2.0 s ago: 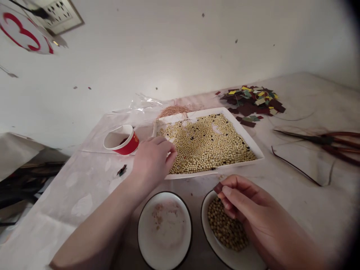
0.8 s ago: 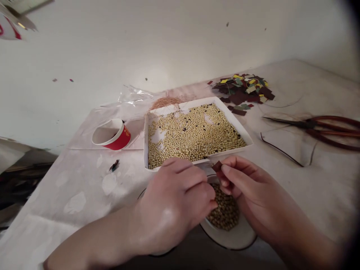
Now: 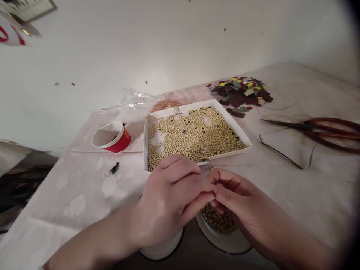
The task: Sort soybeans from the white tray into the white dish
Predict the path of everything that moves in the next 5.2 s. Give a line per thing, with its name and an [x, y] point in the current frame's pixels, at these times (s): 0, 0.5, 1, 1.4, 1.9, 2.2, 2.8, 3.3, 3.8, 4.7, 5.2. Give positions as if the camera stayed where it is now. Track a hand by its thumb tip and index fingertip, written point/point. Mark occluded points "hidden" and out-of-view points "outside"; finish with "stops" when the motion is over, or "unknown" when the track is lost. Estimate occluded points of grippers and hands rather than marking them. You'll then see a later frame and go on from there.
small dark red-brown rectangular piece: hidden hidden [208, 186] [210, 175] [210, 173] [210, 174] [208, 176] [207, 177] [206, 178] [212, 181] hidden
left hand: [211, 192]/[212, 189] [205, 184]/[208, 184] [203, 184]/[204, 187] [212, 199]/[210, 203] [216, 196]/[198, 198] [212, 197]/[196, 188] [206, 191]/[199, 194] [212, 199]/[190, 200] [213, 196]/[198, 198] [218, 224]/[196, 221] [228, 231]/[207, 202]
right hand: [207, 185]/[209, 195] [207, 181]/[210, 192] [207, 180]/[211, 193] [212, 174]/[213, 182] [212, 172]/[214, 181] [212, 173]/[213, 180] [209, 174]/[210, 181] [209, 175]/[211, 183] [207, 175]/[212, 185] [211, 178]/[213, 184] [222, 188]/[226, 197]

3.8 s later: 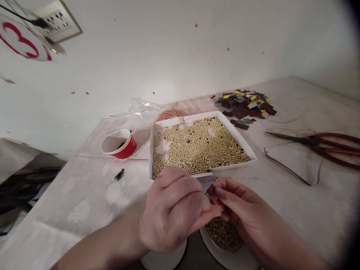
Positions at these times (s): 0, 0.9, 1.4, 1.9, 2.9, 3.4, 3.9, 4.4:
left hand: [219, 209]/[204, 210] [224, 239]/[202, 234] [234, 247]/[213, 214] [232, 238]/[219, 202] [234, 248]/[228, 199] [233, 240]/[226, 197] [233, 253]/[228, 198] [234, 245]/[227, 192]
right hand: [212, 187]/[217, 197] [216, 190]/[218, 197] [227, 202]/[231, 210] [232, 238]/[231, 242] [227, 230]/[235, 240] [231, 230]/[233, 238] [228, 238]/[229, 244] [232, 232]/[240, 242]

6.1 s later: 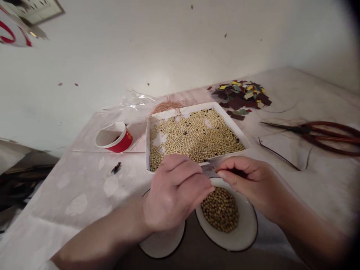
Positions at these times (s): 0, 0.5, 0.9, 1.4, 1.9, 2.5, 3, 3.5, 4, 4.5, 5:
small dark red-brown rectangular piece: [215, 172] [215, 174] [214, 175] [209, 179] hidden hidden hidden hidden hidden hidden hidden
left hand: [211, 188]/[209, 185] [222, 201]/[199, 194] [219, 193]/[206, 190] [211, 183]/[206, 180] [216, 196]/[210, 195] [215, 199]/[209, 196] [216, 200]/[210, 197] [217, 200]/[210, 195] [213, 194]/[208, 192] [201, 179]/[203, 181] [202, 175]/[201, 179]
right hand: [219, 174]/[218, 177] [215, 173]/[208, 169] [214, 173]/[212, 172] [210, 179]/[211, 180] [231, 152]/[225, 148] [231, 158]/[219, 156] [219, 170]/[211, 169] [216, 169]/[215, 171] [220, 167]/[220, 170] [212, 183]/[212, 189] [214, 177]/[214, 183]

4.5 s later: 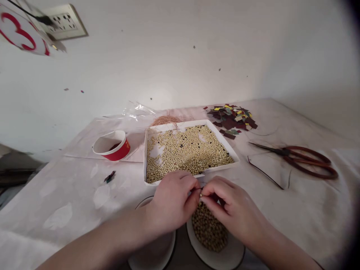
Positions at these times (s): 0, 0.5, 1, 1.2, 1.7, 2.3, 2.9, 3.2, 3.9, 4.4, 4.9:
small dark red-brown rectangular piece: hidden hidden hidden hidden [198, 183] [204, 192] stops
left hand: [197, 192]/[198, 195] [198, 188]/[197, 193] [199, 190]/[199, 194] [198, 191]/[198, 194] [194, 185]/[194, 189] [200, 192]/[200, 199] stops
right hand: [207, 197]/[207, 203] [209, 192]/[209, 197] [209, 192]/[207, 198] [209, 192]/[207, 198] [213, 203]/[212, 211] [208, 198]/[208, 207] [210, 196]/[211, 204] [212, 198]/[212, 204] [221, 177]/[212, 173] [218, 177]/[214, 175] [216, 176]/[214, 177]

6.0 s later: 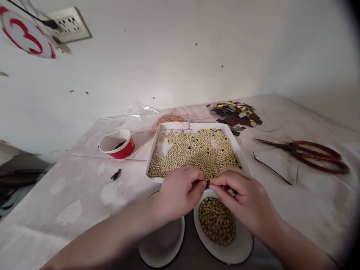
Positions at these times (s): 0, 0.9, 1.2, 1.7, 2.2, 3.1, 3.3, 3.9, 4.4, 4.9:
right hand: [215, 183]/[214, 188] [216, 181]/[213, 184] [222, 183]/[219, 187] [223, 174]/[220, 172] [223, 170]/[224, 175] [210, 181]/[209, 182] [213, 184]/[206, 181] [211, 185]/[214, 190] [214, 189]/[216, 193] [226, 170]/[225, 165]

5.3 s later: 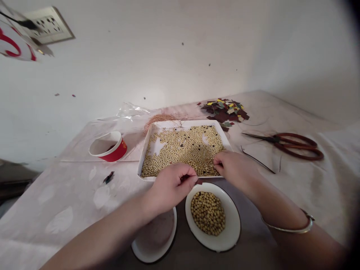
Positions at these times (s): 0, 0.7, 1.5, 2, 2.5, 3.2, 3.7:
right hand: [218, 165]/[218, 168] [215, 162]/[215, 165] [201, 186]/[204, 188] [201, 189]/[204, 189] [216, 164]/[211, 162] [216, 164]/[215, 167] [203, 184]/[202, 188]

